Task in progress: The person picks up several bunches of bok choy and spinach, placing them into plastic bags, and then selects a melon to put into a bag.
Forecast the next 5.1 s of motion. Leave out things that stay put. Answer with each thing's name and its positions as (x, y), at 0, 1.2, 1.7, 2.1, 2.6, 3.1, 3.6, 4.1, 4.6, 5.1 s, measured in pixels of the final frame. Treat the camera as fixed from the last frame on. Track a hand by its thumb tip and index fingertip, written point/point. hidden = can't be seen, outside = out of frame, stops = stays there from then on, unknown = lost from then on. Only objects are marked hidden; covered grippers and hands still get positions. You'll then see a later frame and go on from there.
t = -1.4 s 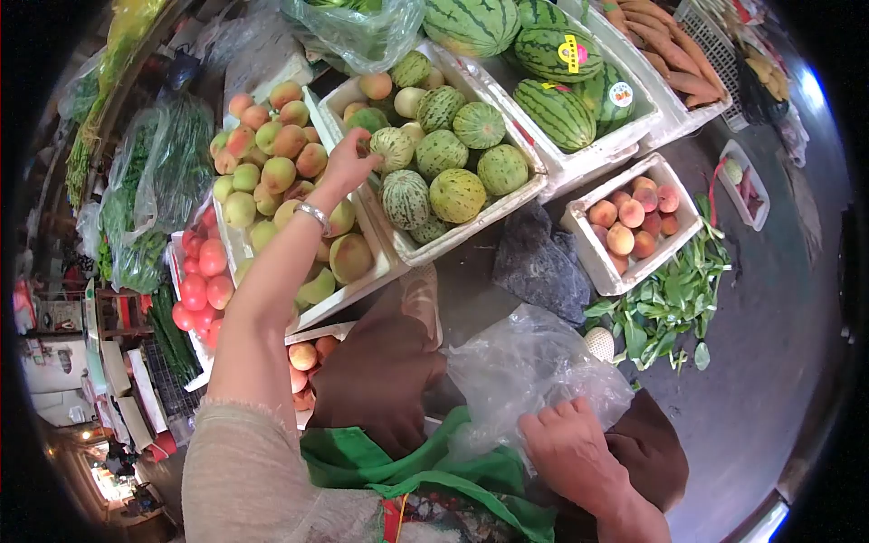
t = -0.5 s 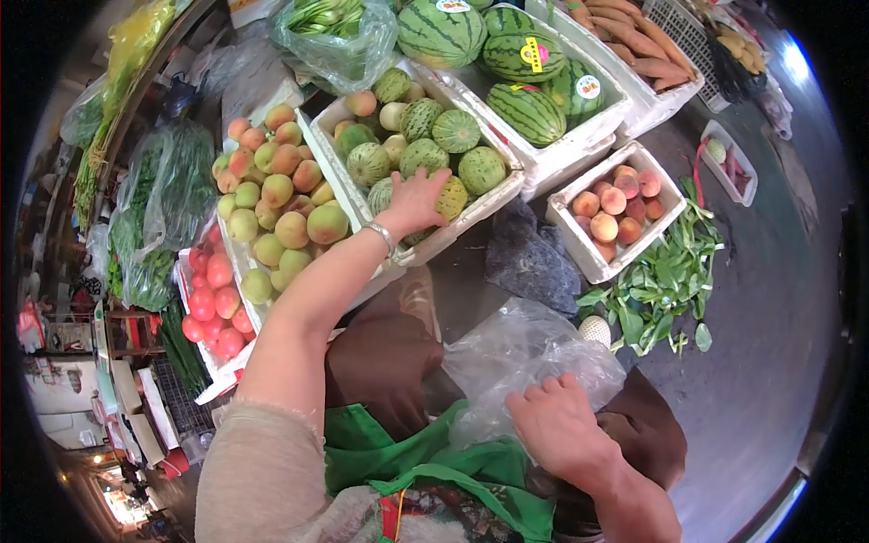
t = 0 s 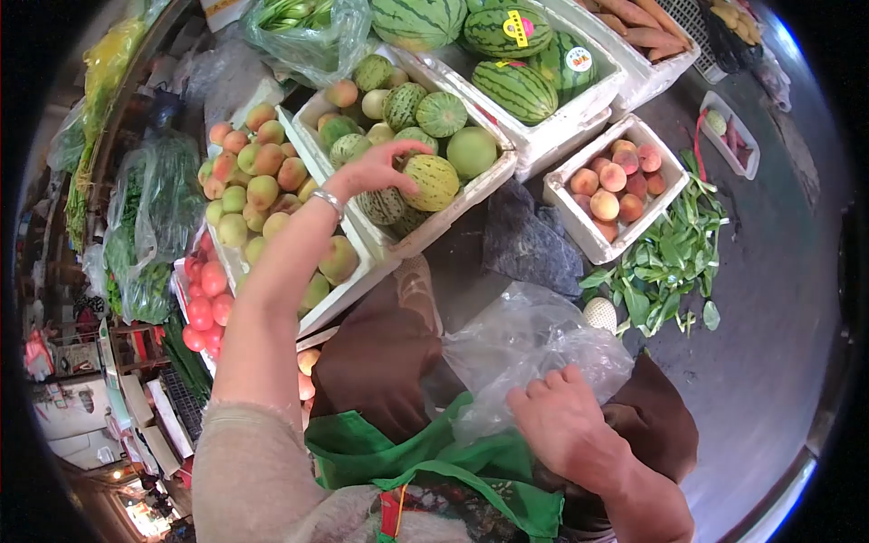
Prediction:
clear empty plastic bag: (530, 353) (526, 391) (529, 338) (528, 359) (508, 341) (533, 334) (517, 326) (544, 315) (574, 354) (543, 338)
yellow-green speckled melon: (429, 182) (419, 257) stops
left hand: (414, 191)/(432, 153) (539, 412)/(572, 283) (461, 276)/(491, 236) (482, 297)/(501, 255) (433, 225)/(420, 192) (413, 260)/(425, 218) (409, 229)/(408, 193) (375, 235)/(380, 201) (426, 354)/(462, 298) (452, 288)/(472, 310)
right hand: (533, 418)/(530, 408) (572, 341)/(586, 317) (619, 334)/(629, 299) (673, 293)/(648, 272) (612, 385)/(619, 333) (697, 298)/(679, 272) (650, 331)/(642, 312) (739, 292)/(725, 280) (764, 288)/(741, 284) (701, 284)/(700, 275)

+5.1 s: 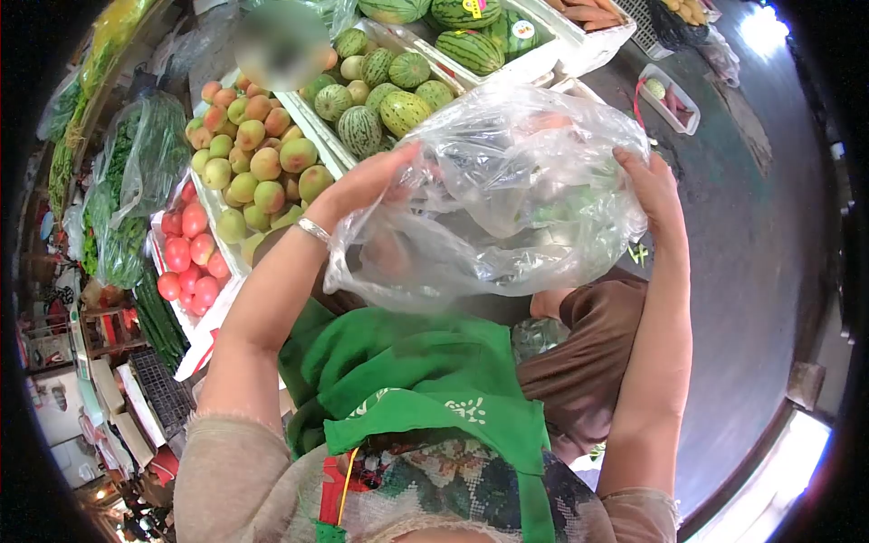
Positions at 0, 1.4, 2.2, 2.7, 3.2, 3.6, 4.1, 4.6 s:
clear empty plastic bag: (500, 197) (478, 177) (514, 208) (489, 219) (447, 138) (474, 131) (487, 163) (470, 157)
left hand: (425, 147)/(440, 178) (397, 107)/(431, 111) (478, 170)/(492, 122) (484, 187)/(514, 146) (312, 61)/(339, 38) (382, 74)/(398, 53) (446, 96)/(453, 95) (409, 80)/(398, 86)
right hand: (623, 150)/(625, 155) (584, 146)/(556, 138) (588, 156)/(560, 147) (509, 190)/(489, 187) (496, 274)/(483, 274) (514, 238)/(512, 168) (487, 218)/(475, 199) (560, 196)/(564, 175)

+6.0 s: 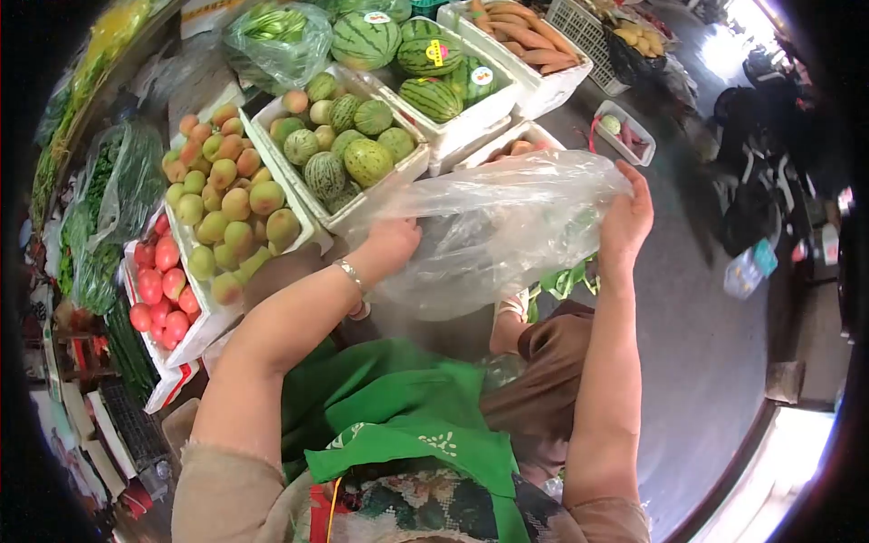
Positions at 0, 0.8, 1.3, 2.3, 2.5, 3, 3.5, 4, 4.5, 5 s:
clear empty plastic bag: (496, 231) (492, 238) (466, 221) (403, 265) (407, 268) (414, 260) (417, 260) (419, 260) (437, 258) (437, 258)
left hand: (403, 243)/(418, 227) (402, 211)/(409, 142) (386, 156)/(380, 148) (406, 210)/(410, 206) (396, 210)/(391, 212) (399, 206)/(397, 166) (411, 209)/(417, 182) (419, 211)/(424, 185) (410, 199)/(415, 175) (409, 215)/(417, 190)
right hand: (619, 200)/(616, 164) (591, 181)/(577, 172) (596, 204)/(587, 181) (500, 257)/(501, 238) (497, 260)/(496, 240) (490, 260)/(489, 237) (491, 259)/(488, 237) (485, 258)/(482, 235) (606, 229)/(618, 205) (514, 437)/(549, 416)

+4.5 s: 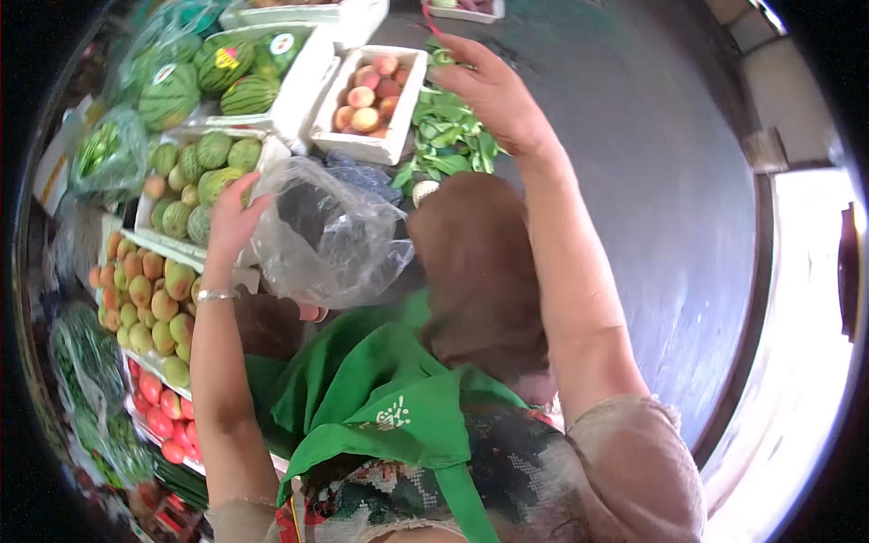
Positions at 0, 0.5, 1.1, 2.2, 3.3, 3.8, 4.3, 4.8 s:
plastic bag of spinach: hidden (564, 311) (560, 312) (608, 189) (501, 120) (521, 179) (518, 168) (520, 169)
left hand: (264, 198)/(257, 174) (274, 211)/(268, 185) (279, 219)/(270, 194) (291, 215)/(286, 185) (301, 217)/(299, 190) (298, 225)/(298, 193) (310, 230)/(311, 197) (319, 240)/(326, 205)
right hand: (435, 90)/(445, 60) (518, 338)/(540, 298) (569, 290)/(558, 287) (549, 169)/(542, 179) (518, 163)/(509, 159) (579, 227)/(569, 230) (509, 188)/(492, 180) (546, 155)/(545, 149)

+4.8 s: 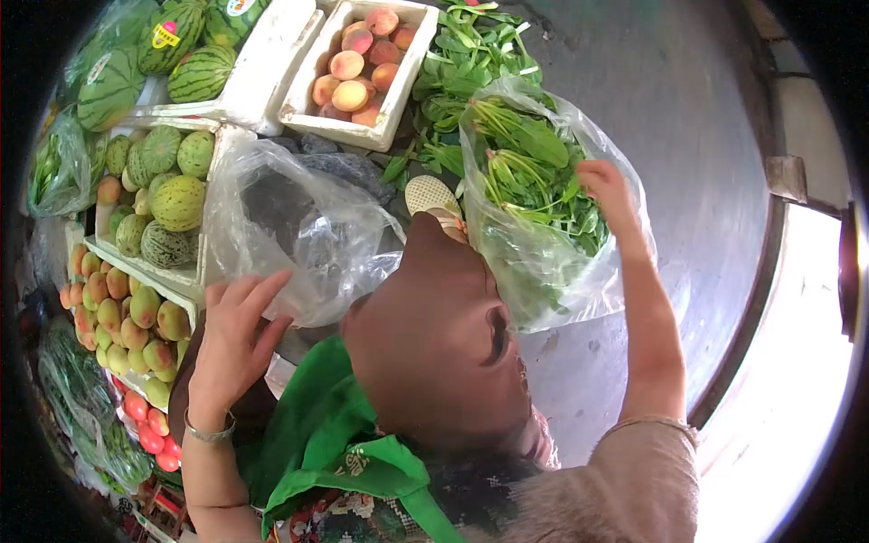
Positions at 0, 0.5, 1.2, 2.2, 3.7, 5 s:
plastic bag of spinach: (550, 204) (510, 178) stops
spinach bunch: (527, 190) (493, 222) (494, 219) (468, 129) (465, 99) (420, 100)
right hand: (580, 176)/(579, 165) (490, 253)/(497, 206) (489, 250)/(502, 208) (504, 129)/(516, 103) (505, 95)/(525, 77) (516, 117)/(514, 98)

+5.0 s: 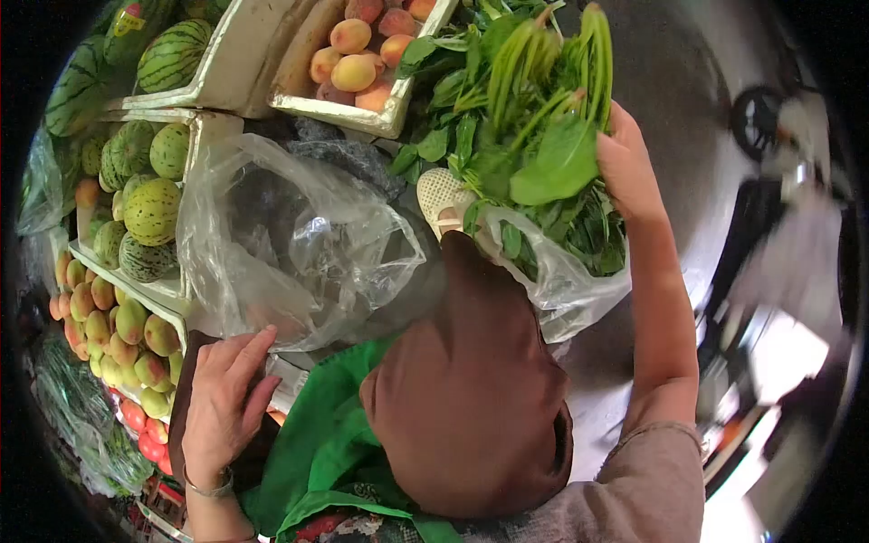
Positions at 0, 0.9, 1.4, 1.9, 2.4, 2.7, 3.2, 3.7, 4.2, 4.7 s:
spinach bunch: (550, 115) (490, 113) stops
spinach bunch: hidden hidden hidden (556, 234) (581, 211) (524, 141) (471, 153) (380, 147) (397, 158) (418, 181)
left hand: (271, 383)/(267, 331) (269, 389)/(266, 336) (271, 385)/(271, 333) (271, 386)/(272, 333) (273, 388)/(273, 335) (273, 385)/(271, 332) (295, 372)/(269, 273) (387, 128)/(401, 107) (404, 133)/(417, 131) (433, 173)/(437, 167)
right hand: (571, 121)/(566, 94) (523, 243)/(528, 195) (530, 231)/(547, 182) (523, 256)/(524, 226) (580, 208)/(577, 188) (635, 107)/(605, 81) (486, 120)/(472, 100) (519, 171)/(518, 137) (551, 185)/(558, 133) (544, 200)/(551, 152)

